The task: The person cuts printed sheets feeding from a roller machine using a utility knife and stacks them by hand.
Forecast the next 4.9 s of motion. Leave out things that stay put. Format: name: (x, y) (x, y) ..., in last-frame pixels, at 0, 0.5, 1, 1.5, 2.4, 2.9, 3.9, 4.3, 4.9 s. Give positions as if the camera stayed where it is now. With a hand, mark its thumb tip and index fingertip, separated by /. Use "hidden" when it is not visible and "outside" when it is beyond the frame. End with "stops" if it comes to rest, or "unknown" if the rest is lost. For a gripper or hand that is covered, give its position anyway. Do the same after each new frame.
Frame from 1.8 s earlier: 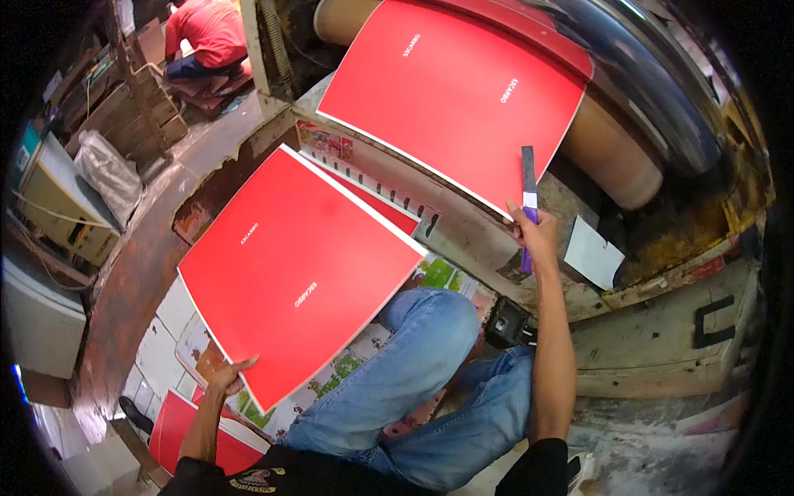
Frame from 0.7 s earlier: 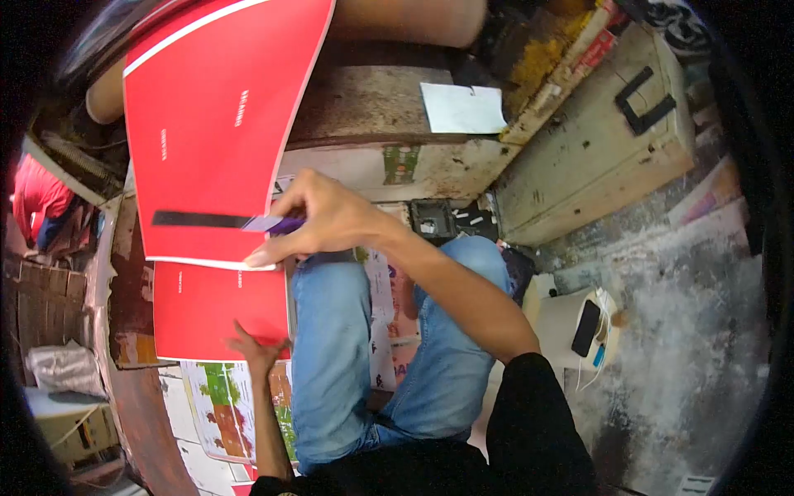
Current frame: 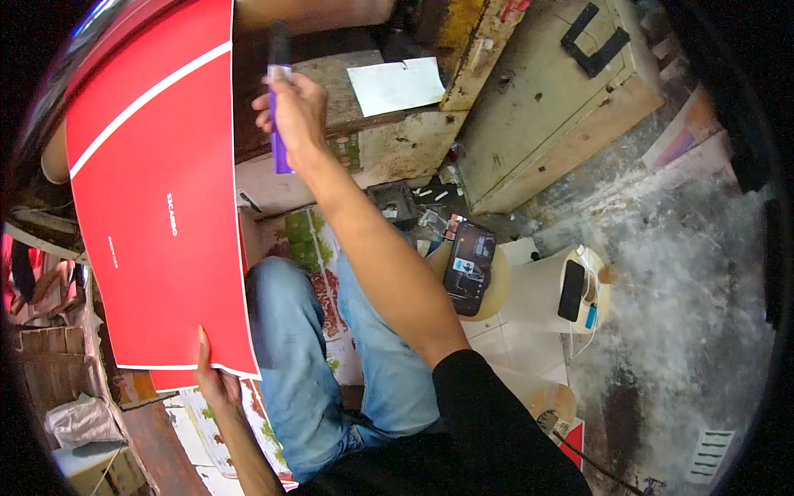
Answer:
purple-handled utility knife: (279, 99) (251, 60) (270, 63) (248, 74) (207, 106) (216, 94) (287, 37) (285, 17) (259, 68)
red printed sheet: (159, 229) (159, 250) (183, 259) (185, 324) (203, 278) (237, 165) stops
red printed sheet: (143, 68) (143, 68) (158, 78) (177, 73) (192, 72) (176, 156) (199, 199) (205, 215) (196, 293)
red printed sheet: hidden hidden hidden hidden (176, 30) (176, 30) (176, 30) (176, 30) (172, 49)
left hand: (198, 339)/(205, 321) (213, 361)/(216, 347) (228, 385)/(231, 373) (229, 428)/(237, 419) (251, 305)/(215, 300) (171, 242)/(179, 229) (225, 303)/(222, 293) (226, 321)/(228, 315) (225, 370)/(221, 365)
right hand: (271, 74)/(262, 83) (244, 55)/(246, 61) (238, 56)/(251, 69) (246, 94)/(261, 98) (214, 139)/(230, 142) (205, 119)/(227, 134) (282, 31)/(282, 37) (282, 29)/(272, 14) (263, 66)/(240, 69)

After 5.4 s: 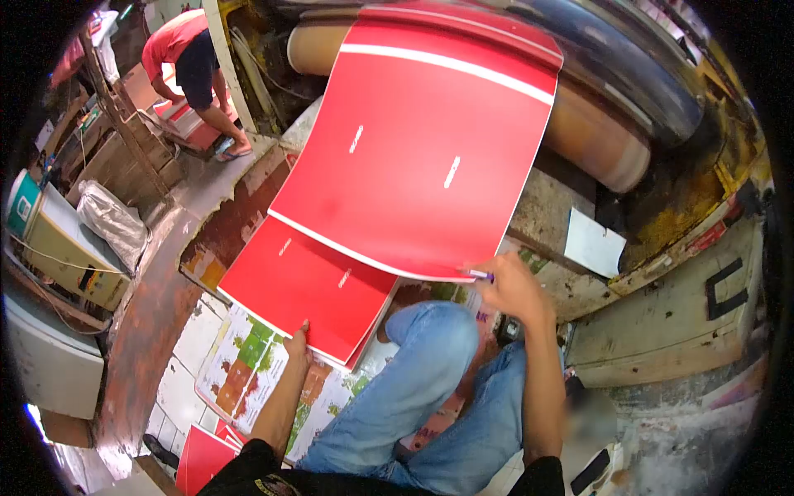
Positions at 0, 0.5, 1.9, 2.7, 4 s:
purple-handled utility knife: (478, 274) (434, 334) (493, 201) (460, 255) (537, 185)
red printed sheet: (310, 283) (270, 305) (270, 305) hidden hidden
red printed sheet: (409, 167) (381, 200) (294, 310) (307, 278) (252, 300)
red printed sheet: (453, 47) (453, 47) (414, 111) (386, 170) (370, 237)
left hand: (306, 320)/(299, 317) (353, 299)/(378, 292) (264, 400)/(260, 379) (350, 347)/(314, 312) (349, 341)/(345, 323)
right hand: (478, 282)/(465, 267) (450, 346)/(437, 325) (508, 211)/(495, 196) (466, 269)/(470, 258) (535, 171)/(533, 166)

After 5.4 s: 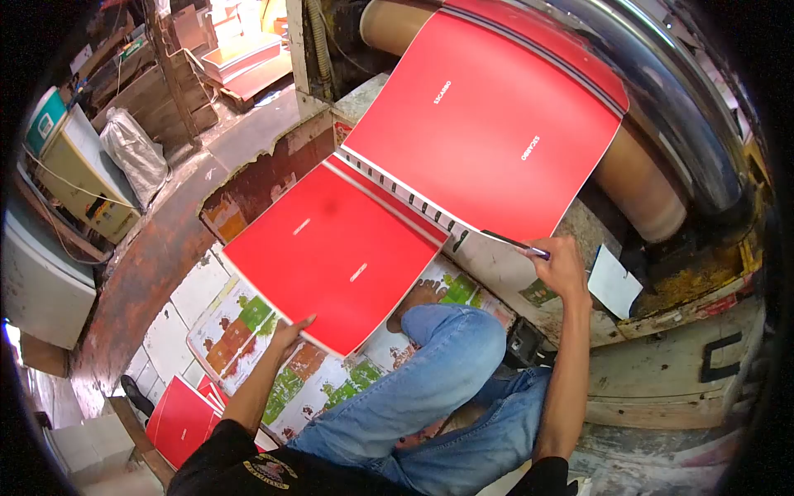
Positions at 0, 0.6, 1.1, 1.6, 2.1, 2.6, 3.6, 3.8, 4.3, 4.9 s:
purple-handled utility knife: (521, 246) (502, 280) (477, 413) (443, 478) (535, 405) (585, 288) (538, 347) (489, 337) (517, 275) (424, 426)
red printed sheet: (333, 254) (333, 259) (234, 226) (234, 226) (234, 226) (234, 226) (234, 226) (234, 226) (234, 226) hidden
red printed sheet: (484, 130) (469, 171) (460, 206) (432, 238) (370, 269) (349, 312) (303, 354) (290, 355) (267, 326) (242, 254)
red printed sheet: hidden hidden (545, 97) (545, 97) (545, 97) (545, 97) (545, 97) (452, 162) (415, 164) (376, 213)
left hand: (311, 316)/(307, 309) (362, 340)/(332, 301) (358, 347)/(395, 293) (335, 324)/(332, 287) (306, 396)/(296, 364) (278, 410)/(278, 384) (221, 428)/(225, 406) (223, 424)/(223, 404) (220, 391)/(219, 378) (283, 282)/(274, 267)
right hand: (528, 255)/(528, 244) (507, 284)/(507, 272) (499, 405)/(489, 379) (441, 476)/(443, 455) (527, 433)/(529, 392) (594, 278)/(588, 263) (534, 338)/(550, 311) (509, 334)/(489, 302) (525, 301)/(514, 263) (447, 426)/(422, 393)

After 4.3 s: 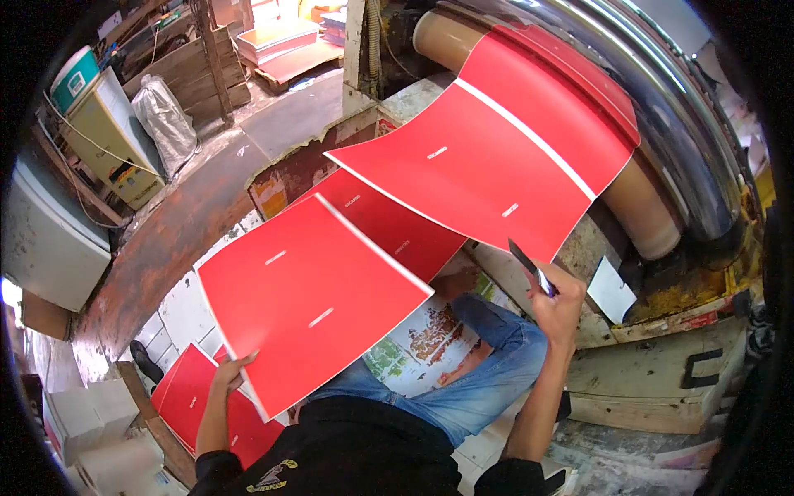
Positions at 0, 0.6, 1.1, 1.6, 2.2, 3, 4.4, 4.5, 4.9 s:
purple-handled utility knife: (533, 269) (465, 370) (573, 277) (573, 289) (545, 277) (531, 323) (583, 264) (566, 271) (548, 279)
red printed sheet: (308, 298) (302, 231) hidden hidden (327, 196) hidden hidden hidden hidden
red printed sheet: (465, 180) (454, 216) (418, 266) (394, 282) (358, 311) (345, 259) (317, 197) stops
red printed sheet: (552, 118) (552, 118) (552, 118) (552, 118) (531, 167) (500, 197) (402, 277) (394, 272) (351, 267)
red printed sheet: hidden hidden hidden hidden (576, 93) (576, 93) (531, 143) (528, 139) (521, 157)
left hand: (254, 355)/(251, 344) (336, 259)/(326, 246) (337, 329)/(335, 308) (304, 342)/(304, 327) (272, 367)/(273, 352) (328, 282)/(329, 271) (323, 358)/(318, 335) (299, 357)/(297, 333) (306, 322)/(300, 302)
right hand: (537, 288)/(532, 261) (480, 372)/(467, 343) (582, 269)/(582, 260) (569, 281)/(582, 265) (545, 295)/(538, 283) (517, 316)/(523, 304) (574, 245)/(566, 255) (549, 252)/(554, 265) (527, 266)/(529, 280)

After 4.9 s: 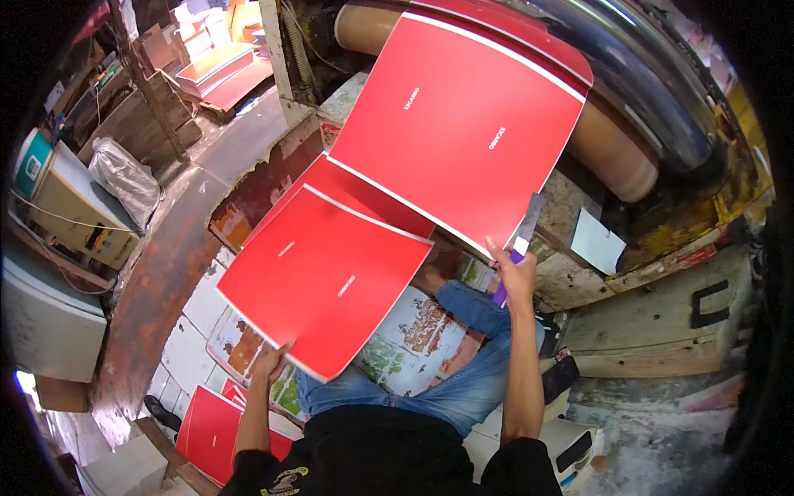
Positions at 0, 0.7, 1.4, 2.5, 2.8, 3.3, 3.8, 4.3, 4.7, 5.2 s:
purple-handled utility knife: (519, 249) (502, 296) (468, 344) (539, 230) (523, 249) (503, 279) (489, 315) (502, 321) (563, 200) (550, 209)
red printed sheet: (323, 279) (323, 260) (267, 242) (267, 242) (267, 242) (267, 242) hidden hidden hidden hidden
red printed sheet: (457, 130) (438, 171) (419, 210) (366, 275) (322, 288) (319, 278) (316, 258) (284, 263) stops
red printed sheet: hidden (497, 70) (497, 70) (469, 105) (445, 117) (413, 142) (418, 170) (413, 200) (400, 226) (378, 261)
red printed sheet: hidden hidden hidden hidden hidden (481, 55) (481, 55) (481, 55) (481, 55) (478, 87)
left hand: (292, 343)/(283, 324) (374, 318)/(345, 287) (380, 298)/(383, 289) (309, 372)/(309, 356) (283, 366)/(283, 352) (295, 333)/(297, 325) (328, 285)/(313, 277) (399, 307)/(406, 298) (381, 343)/(387, 335) (344, 373)/(345, 357)
right hand: (492, 241)/(499, 255) (468, 294)/(476, 307) (450, 371)/(449, 368) (519, 217)/(524, 231) (503, 237)/(509, 247) (480, 271)/(485, 280) (462, 316)/(465, 327) (505, 333)/(500, 329) (565, 185)/(562, 182) (531, 197)/(532, 211)

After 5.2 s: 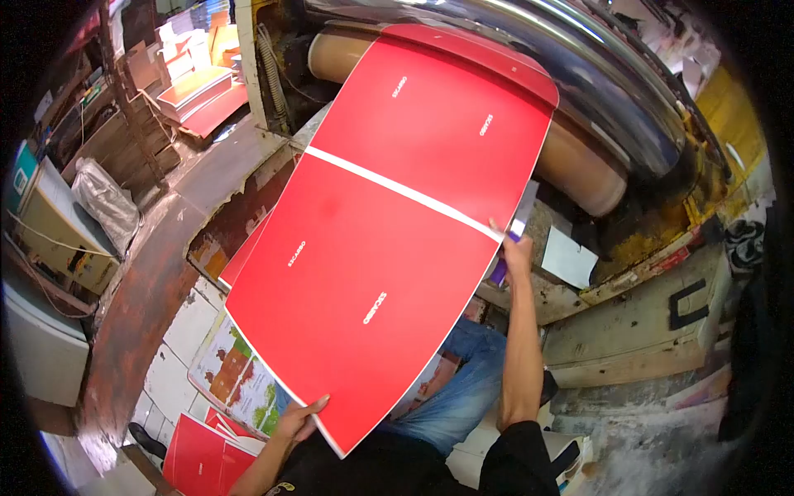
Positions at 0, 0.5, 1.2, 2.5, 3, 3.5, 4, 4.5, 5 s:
purple-handled utility knife: (514, 233) (489, 267) (474, 311) (517, 247) (515, 237) (501, 268) (491, 301) (484, 341) (552, 214)
red printed sheet: (347, 291) (294, 292) (299, 281) (240, 260) hidden hidden hidden hidden hidden
red printed sheet: (434, 124) (413, 151) (392, 197) (373, 263) (334, 295) (305, 277) (300, 279) (271, 283) (271, 283)
red printed sheet: hidden hidden (450, 96) (450, 96) (440, 123) (401, 159) (369, 190) (390, 198) (384, 232)
left hand: (320, 399)/(321, 384) (283, 366)/(280, 355) (347, 345)/(320, 313) (336, 356)/(337, 342) (271, 391)/(274, 376) (301, 333)/(292, 323) (363, 352)/(320, 314) (390, 292)/(396, 279) (370, 336)/(370, 326)
right hand: (494, 223)/(497, 236) (472, 259)/(472, 267) (452, 310)/(451, 317) (516, 226)/(510, 224) (497, 223)/(503, 235) (483, 254)/(490, 265) (468, 290)/(472, 303) (455, 335)/(459, 347) (554, 198)/(548, 196)

